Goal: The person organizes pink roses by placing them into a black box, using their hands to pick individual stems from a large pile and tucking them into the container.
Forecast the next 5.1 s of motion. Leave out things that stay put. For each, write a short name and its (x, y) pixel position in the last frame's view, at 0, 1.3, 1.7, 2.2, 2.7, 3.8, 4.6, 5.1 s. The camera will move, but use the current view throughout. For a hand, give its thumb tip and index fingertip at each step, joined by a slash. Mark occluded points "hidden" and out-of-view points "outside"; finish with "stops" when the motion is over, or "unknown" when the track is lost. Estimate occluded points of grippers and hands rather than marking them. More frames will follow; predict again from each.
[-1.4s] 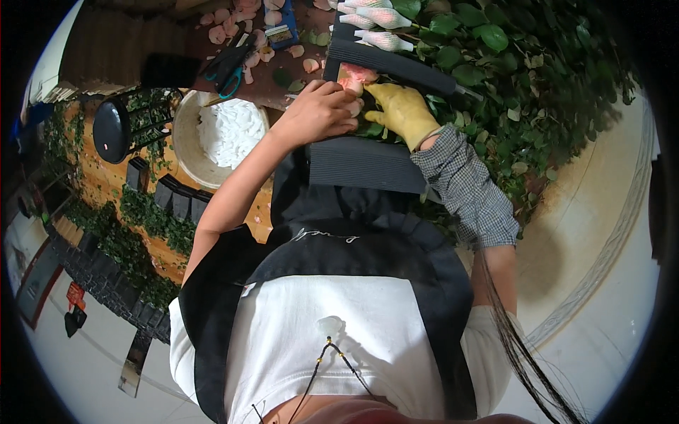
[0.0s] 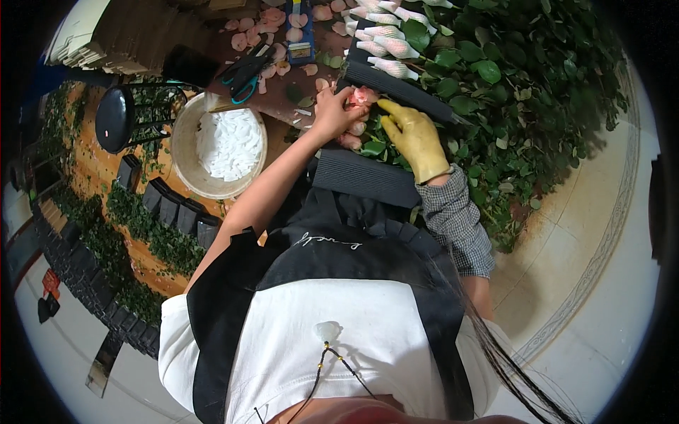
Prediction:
black corrugated wrapping sheet: (367, 177) (367, 177) (367, 177) (367, 177) (367, 177) (367, 177) (383, 157) (372, 156)
bunch of bare pink roses: (358, 117) (354, 117) (353, 121) (353, 108) (358, 114) (346, 105) hidden hidden
left hand: (363, 109)/(352, 91) (344, 101)/(337, 86) (342, 107)/(345, 91) (362, 136)/(360, 114) (385, 140)/(377, 128) (361, 132)/(353, 124) (356, 157)/(362, 140) outside
right hand: (383, 120)/(382, 102) (374, 123)/(374, 104) (368, 134)/(372, 124) (370, 135)/(368, 121) (444, 97)/(445, 98) (452, 100)/(456, 83) (371, 130)/(367, 101) (377, 145)/(373, 109)

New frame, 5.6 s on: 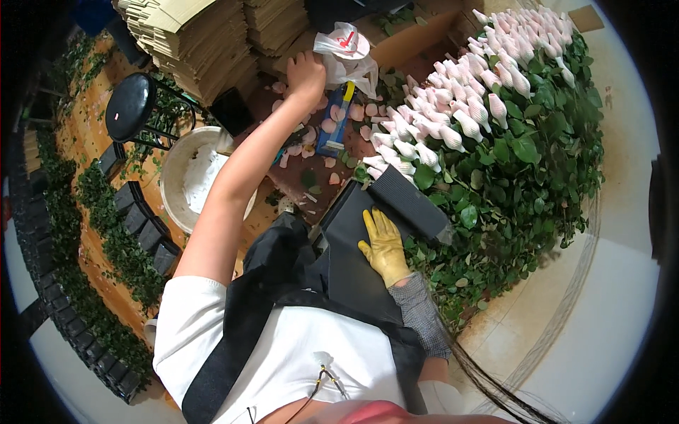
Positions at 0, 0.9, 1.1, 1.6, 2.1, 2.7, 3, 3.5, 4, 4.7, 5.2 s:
black corrugated wrapping sheet: (355, 254) (348, 277) (340, 273) (358, 258) (371, 247) (374, 250) (376, 251) (361, 259) stops
rose stem with net sleeve: hidden hidden hidden hidden hidden (568, 126) (576, 169) (376, 270) (381, 261) (387, 263) hidden
rose stem with net sleeve: hidden hidden hidden hidden hidden hidden hidden hidden (554, 137) (575, 152) (395, 259)
left hand: (312, 68)/(311, 62) (347, 212)/(334, 209) (345, 211)/(333, 205) (347, 267)/(338, 258) (344, 227)/(337, 221) (349, 230)/(339, 224) (348, 233)/(344, 221) (335, 240)/(347, 233) (337, 242)/(346, 231) (344, 237)/(348, 229) (356, 228)/(353, 223)
right hand: (362, 242)/(367, 211) (370, 236)/(378, 221) (350, 237)/(363, 205) (338, 233)/(355, 198) (455, 215)/(460, 188) (596, 165)/(606, 157) (595, 232)/(604, 219) (396, 291)/(405, 278) (556, 167)/(559, 160) (590, 220)/(595, 209) (430, 301)/(431, 295)

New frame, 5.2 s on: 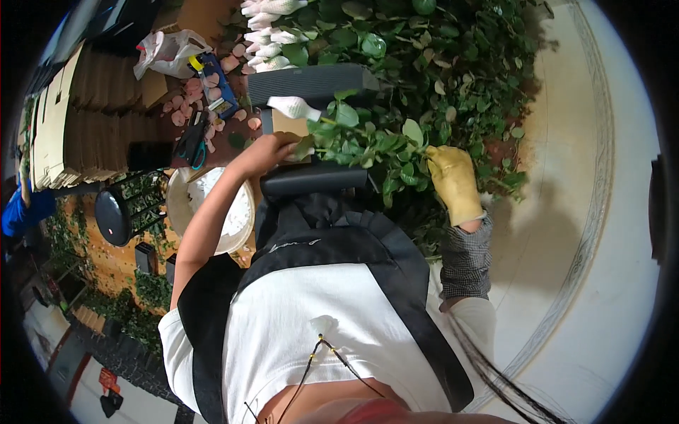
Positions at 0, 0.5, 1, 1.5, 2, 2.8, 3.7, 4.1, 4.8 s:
rose stem with net sleeve: (371, 143) (357, 146) (356, 141) (354, 131) (353, 132) (350, 124) (352, 132) stops
left hand: (298, 146)/(298, 143) (291, 158)/(299, 137) (293, 159)/(302, 138) (291, 154)/(296, 140) (291, 155)/(297, 140) (280, 142)/(281, 127) (157, 137)/(144, 172) (156, 136)/(146, 172) (154, 137)/(139, 179)
right hand: (428, 161)/(423, 154) (397, 168)/(396, 149) (393, 149)/(399, 129) outside outside (413, 35)/(409, 16) (427, 81)/(425, 61) (428, 84)/(426, 64) (427, 93)/(429, 71)

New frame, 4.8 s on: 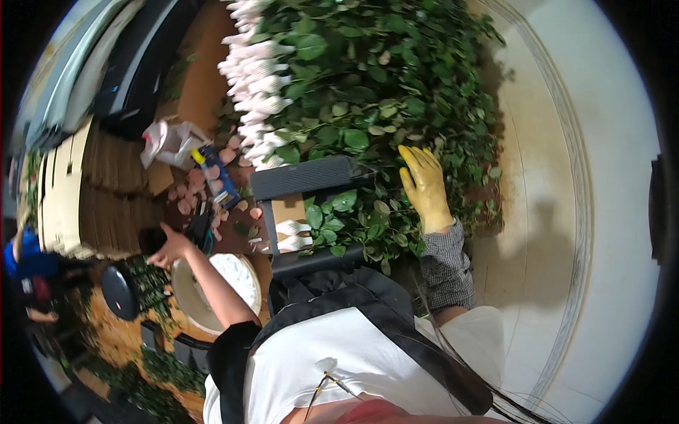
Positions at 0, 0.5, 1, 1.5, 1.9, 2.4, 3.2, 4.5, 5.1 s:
rose stem with net sleeve: hidden (367, 100) (292, 45) (354, 36) hidden hidden hidden hidden hidden
bunch of net-sleeved roses: hidden hidden hidden hidden (353, 129) (355, 137) (398, 36) outside outside
left hand: (160, 222)/(148, 260) (295, 246)/(300, 235) (299, 245)/(303, 232) (302, 244)/(297, 219) (298, 243)/(294, 220) (297, 242)/(294, 218) (301, 241)/(296, 217) (302, 247)/(297, 225) (304, 246)/(298, 223)
right hand: (405, 168)/(403, 147) (372, 108)/(370, 103) (383, 33)/(372, 14) (383, 5)/outside (372, 126)/(366, 113) (372, 141)/(360, 122) (499, 52)/(496, 42) outside outside

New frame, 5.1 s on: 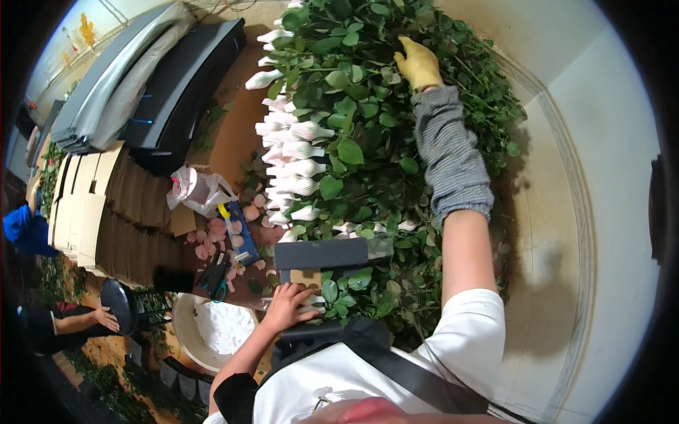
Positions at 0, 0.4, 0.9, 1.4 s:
loose leafy stem: (395, 45) (467, 11) (572, 253) hidden
right hand: (396, 53)/(403, 37) (481, 49)/(488, 37) (550, 281)/(563, 279) (504, 148)/(516, 133)

